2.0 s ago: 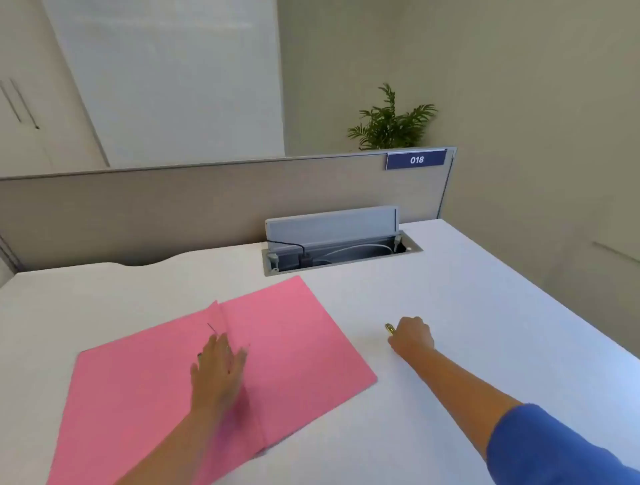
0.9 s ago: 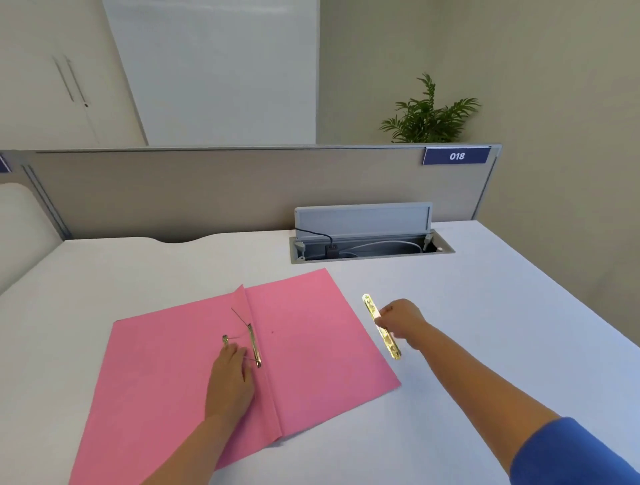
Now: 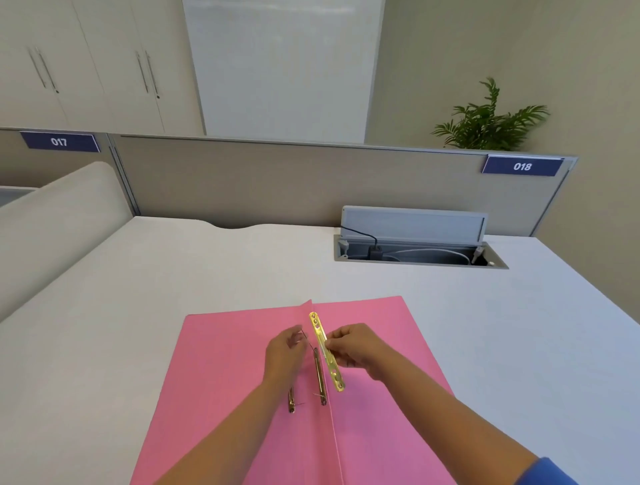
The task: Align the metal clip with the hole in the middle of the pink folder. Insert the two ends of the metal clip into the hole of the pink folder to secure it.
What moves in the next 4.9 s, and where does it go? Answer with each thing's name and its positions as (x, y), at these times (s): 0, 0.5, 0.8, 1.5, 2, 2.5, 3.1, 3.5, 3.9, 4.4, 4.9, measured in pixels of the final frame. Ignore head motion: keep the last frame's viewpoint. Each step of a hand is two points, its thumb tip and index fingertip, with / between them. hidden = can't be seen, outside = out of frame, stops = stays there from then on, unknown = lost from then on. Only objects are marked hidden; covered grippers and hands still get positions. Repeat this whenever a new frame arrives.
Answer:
left hand: (304, 343)/(303, 328) (311, 342)/(324, 335) (312, 343)/(324, 338) (315, 342)/(326, 337) (307, 347)/(308, 336) (313, 398)/(323, 391) (329, 386)/(335, 391) (325, 381)/(332, 383) stops

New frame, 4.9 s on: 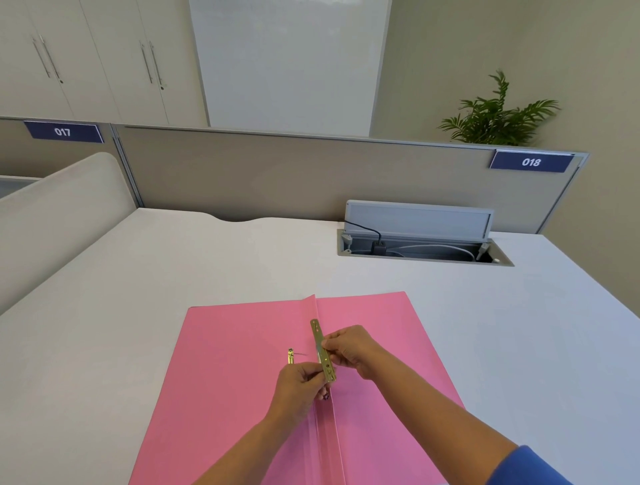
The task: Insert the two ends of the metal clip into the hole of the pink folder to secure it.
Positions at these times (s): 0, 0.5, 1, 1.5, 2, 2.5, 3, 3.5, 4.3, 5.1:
gold metal clip bar: (323, 350) (322, 362) (325, 373) stops
left hand: (325, 375)/(337, 379) (310, 387)/(317, 366) (323, 378)/(329, 355) (325, 378)/(327, 360) (325, 381)/(326, 357) (325, 386)/(326, 365) (326, 395)/(327, 373) (326, 385)/(325, 363) stops
right hand: (323, 346)/(319, 346) (323, 359)/(321, 358) (328, 362)/(327, 367) (329, 366)/(332, 371) (322, 338)/(318, 338) (315, 336)/(313, 338) (321, 333)/(322, 331) (321, 335)/(313, 333) (321, 332)/(314, 334) (311, 330)/(319, 320)

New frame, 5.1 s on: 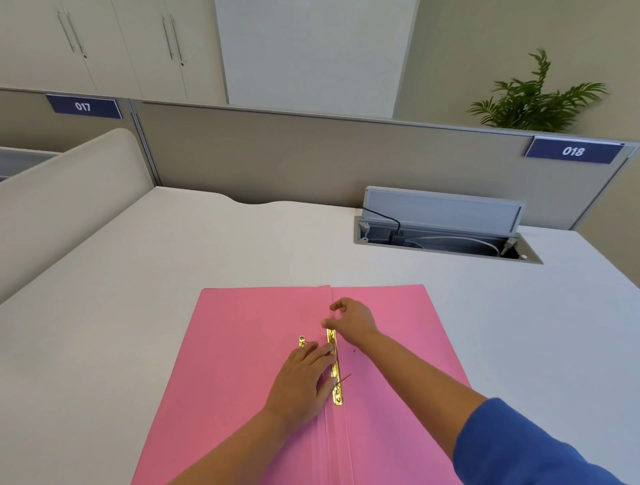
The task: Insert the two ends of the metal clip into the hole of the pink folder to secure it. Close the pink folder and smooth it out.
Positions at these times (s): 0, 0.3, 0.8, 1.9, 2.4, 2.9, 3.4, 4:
pink folder: (325, 376) (325, 376) (325, 376) (325, 376) (325, 376) (325, 376) (321, 364) (346, 334)
gold metal clip bar: (335, 367) (337, 378) (332, 395) (323, 391) (329, 398) (332, 406) stops
left hand: (335, 376)/(337, 353) (335, 375)/(336, 353) (335, 375)/(337, 352) (335, 375)/(336, 351) (334, 374)/(336, 349) (216, 335)/(187, 337) (201, 319)/(185, 323) (289, 209)/(302, 244)
right hand: (324, 321)/(332, 310) (340, 368)/(342, 375) (352, 389)/(340, 388) (348, 408)/(341, 398) (356, 402)/(350, 392) (425, 397)/(457, 367) (419, 387)/(451, 361) (407, 364)/(439, 345)

